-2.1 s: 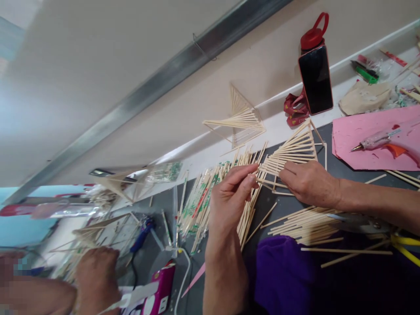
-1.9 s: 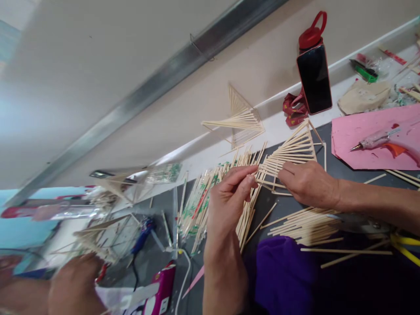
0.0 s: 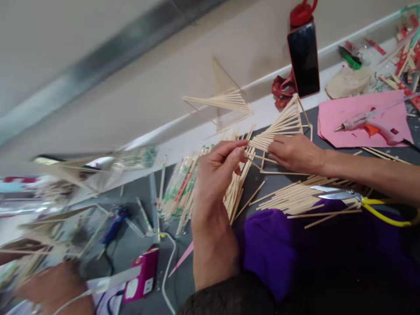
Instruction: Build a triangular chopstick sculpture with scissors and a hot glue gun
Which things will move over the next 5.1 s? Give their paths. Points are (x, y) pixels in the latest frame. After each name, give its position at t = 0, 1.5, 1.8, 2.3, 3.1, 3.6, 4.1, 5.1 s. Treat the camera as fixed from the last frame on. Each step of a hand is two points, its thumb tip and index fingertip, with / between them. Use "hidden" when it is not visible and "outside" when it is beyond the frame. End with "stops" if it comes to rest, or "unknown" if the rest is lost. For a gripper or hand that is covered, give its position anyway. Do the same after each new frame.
right hand: (272, 156)/(272, 155) (312, 165)/(311, 170) (311, 166)/(311, 168) stops

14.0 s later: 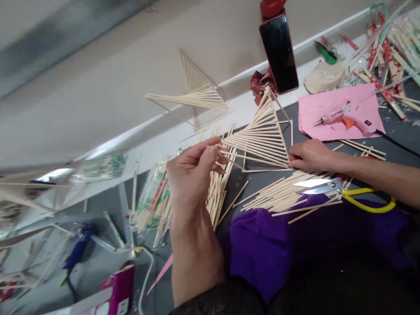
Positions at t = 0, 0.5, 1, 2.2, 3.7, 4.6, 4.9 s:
left hand: (216, 147)/(220, 140) (216, 146)/(219, 142) (211, 149)/(215, 145) (211, 150)/(214, 147) (213, 147)/(217, 144) (212, 148)/(216, 143) (216, 146)/(214, 141)

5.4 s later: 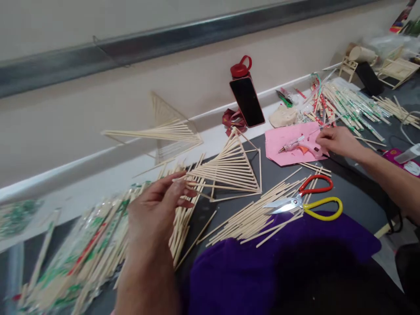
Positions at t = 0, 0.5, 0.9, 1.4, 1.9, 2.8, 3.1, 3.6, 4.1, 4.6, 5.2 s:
pink hot glue gun: (301, 144) (303, 145) (311, 131) (291, 121) (282, 118) (220, 150) stops
left hand: (187, 179)/(186, 174) (189, 180)/(191, 175) (193, 177)/(195, 174) (190, 177)/(193, 176) (188, 179)/(192, 175) (184, 183)/(188, 179) stops
right hand: (315, 142)/(315, 148) (309, 151)/(312, 145) (315, 141)/(319, 141) (307, 137)/(300, 129) (298, 132)/(290, 126) (232, 167)/(231, 164) (231, 166)/(230, 163) (227, 168)/(226, 161) (227, 170)/(225, 162) (227, 167)/(226, 162) (228, 165)/(233, 163)

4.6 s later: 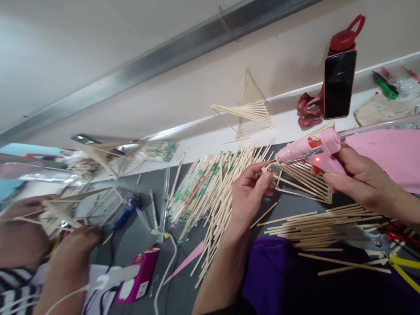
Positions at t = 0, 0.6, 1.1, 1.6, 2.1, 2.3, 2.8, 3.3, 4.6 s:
right hand: (323, 174)/(317, 164) (326, 173)/(326, 168) (323, 175)/(320, 167) (321, 177)/(313, 163) (321, 177)/(315, 165) (324, 175)/(321, 170) (327, 172)/(320, 165) (323, 176)/(314, 164) (320, 172)/(310, 160)

